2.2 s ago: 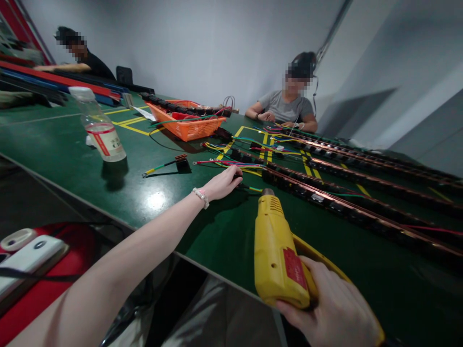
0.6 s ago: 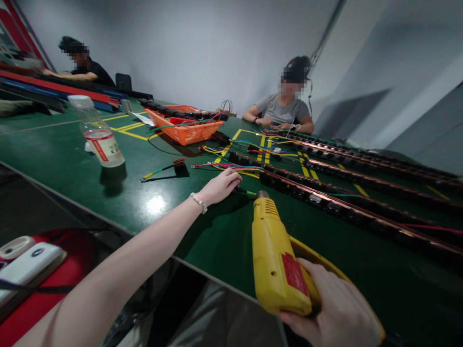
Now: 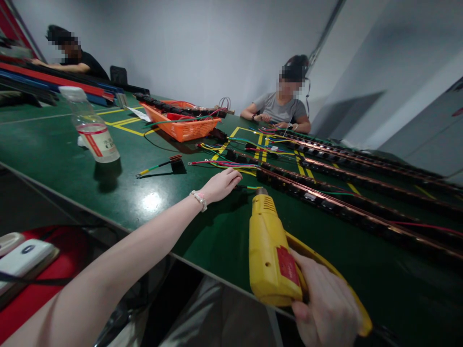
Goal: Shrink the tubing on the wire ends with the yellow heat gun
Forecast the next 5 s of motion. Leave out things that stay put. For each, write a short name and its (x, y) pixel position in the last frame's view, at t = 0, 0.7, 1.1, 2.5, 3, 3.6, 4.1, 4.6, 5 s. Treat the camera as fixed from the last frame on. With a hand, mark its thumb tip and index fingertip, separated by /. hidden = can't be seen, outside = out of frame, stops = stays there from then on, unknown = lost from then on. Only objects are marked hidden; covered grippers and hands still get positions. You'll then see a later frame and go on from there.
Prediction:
yellow heat gun: (273, 251) (237, 248) (276, 251) (265, 253) (272, 244) (244, 234) (266, 231) (260, 234) (239, 239)
left hand: (240, 178)/(243, 181) (236, 175)/(239, 181) (236, 175)/(237, 181) (236, 177)/(238, 181) (236, 175)/(236, 177) (233, 173)/(232, 175) stops
right hand: (292, 310)/(288, 252) (274, 265)/(265, 251) (310, 274)/(310, 268) (308, 271)/(306, 273) (255, 282)/(287, 241) (222, 268)/(256, 228) (249, 264)/(277, 226) (239, 268)/(274, 227) (218, 289)/(249, 232)

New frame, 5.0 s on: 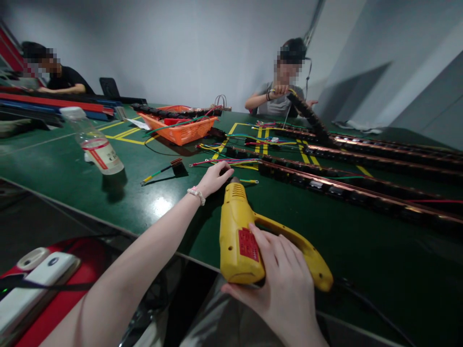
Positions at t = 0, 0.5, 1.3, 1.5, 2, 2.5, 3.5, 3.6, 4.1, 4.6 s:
yellow heat gun: (242, 234) (271, 234) (289, 231) (290, 232) (289, 233) (289, 231) (291, 234) (291, 237) (286, 243) (284, 243)
black connector with short green wire: (234, 178) (229, 180) (203, 166) stops
black connector with short green wire: (176, 169) (176, 169) (176, 169) (161, 170) (179, 138) (227, 179) (228, 179) (227, 179) (229, 185) (236, 185)
left hand: (233, 170)/(232, 173) (231, 171)/(230, 174) (196, 168)/(190, 158) (184, 164)/(186, 159) (172, 134)/(173, 133) (222, 163)/(224, 163) (233, 171)/(235, 171) (232, 169)/(234, 169) (232, 166)/(233, 180) (246, 190)/(245, 183)
right hand: (226, 285)/(252, 226) (263, 277)/(282, 227) (279, 270)/(304, 226) (279, 269)/(304, 226) (277, 269)/(306, 225) (280, 270)/(305, 225) (323, 256)/(316, 243) (322, 258)/(316, 245) (318, 250)/(311, 253) (315, 258)/(306, 254)

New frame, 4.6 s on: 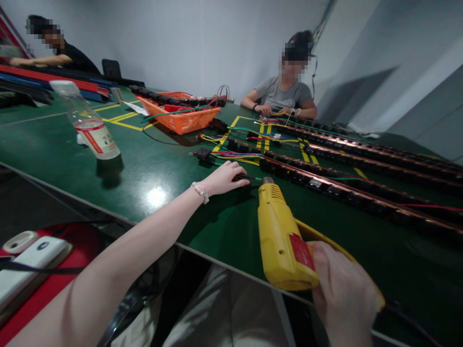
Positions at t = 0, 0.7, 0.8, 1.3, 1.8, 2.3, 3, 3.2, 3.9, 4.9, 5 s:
yellow heat gun: (284, 238) (263, 235) (265, 235) (289, 238) (274, 236) (263, 235) (293, 236) (293, 236) (262, 235) (295, 238) (294, 238)
right hand: (315, 254)/(305, 250) (296, 245)/(286, 246) (298, 245)/(288, 245) (329, 252)/(315, 249) (308, 248)/(299, 248) (299, 247)/(287, 243) (335, 250)/(316, 245) (332, 250)/(316, 246) (297, 249)/(287, 246) (337, 256)/(320, 248) (334, 255)/(319, 248)

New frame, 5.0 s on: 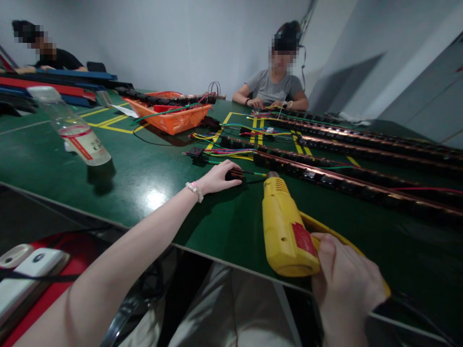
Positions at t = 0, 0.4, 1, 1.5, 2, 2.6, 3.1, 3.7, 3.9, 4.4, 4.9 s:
yellow heat gun: (289, 229) (262, 227) (265, 229) (290, 230) (261, 224) (267, 227) (281, 222) (252, 227) (253, 228) (279, 221) (280, 221)
right hand: (327, 243)/(313, 237) (293, 238)/(287, 238) (302, 237)/(291, 235) (330, 243)/(315, 237) (292, 235)/(286, 235) (300, 233)/(291, 232) (314, 232)/(307, 232) (281, 234)/(277, 239) (281, 235)/(277, 239) (309, 229)/(304, 232) (309, 234)/(303, 234)

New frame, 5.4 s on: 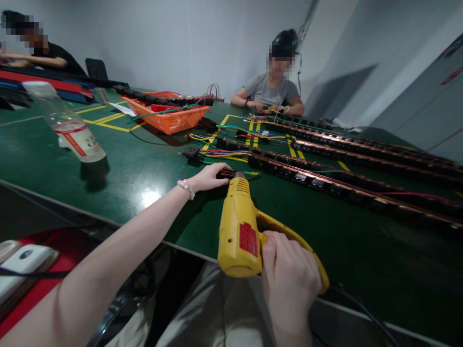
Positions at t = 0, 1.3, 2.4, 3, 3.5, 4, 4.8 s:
yellow heat gun: (241, 228) (273, 230) (277, 229) (262, 231) (252, 230) (281, 230) (280, 228)
right hand: (269, 239)/(263, 239) (300, 246)/(292, 240) (308, 239)/(299, 237) (290, 240)/(283, 242) (282, 237)/(275, 238) (314, 242)/(303, 239) unknown

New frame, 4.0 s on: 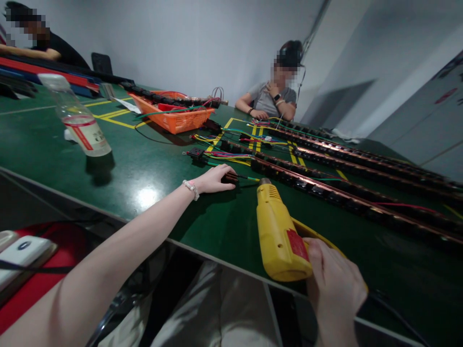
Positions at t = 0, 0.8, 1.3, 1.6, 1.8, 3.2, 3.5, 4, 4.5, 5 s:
yellow heat gun: (281, 233) (281, 231) (281, 231) (281, 231) (281, 231) (271, 228) (280, 226) (255, 230) (264, 230) (283, 227)

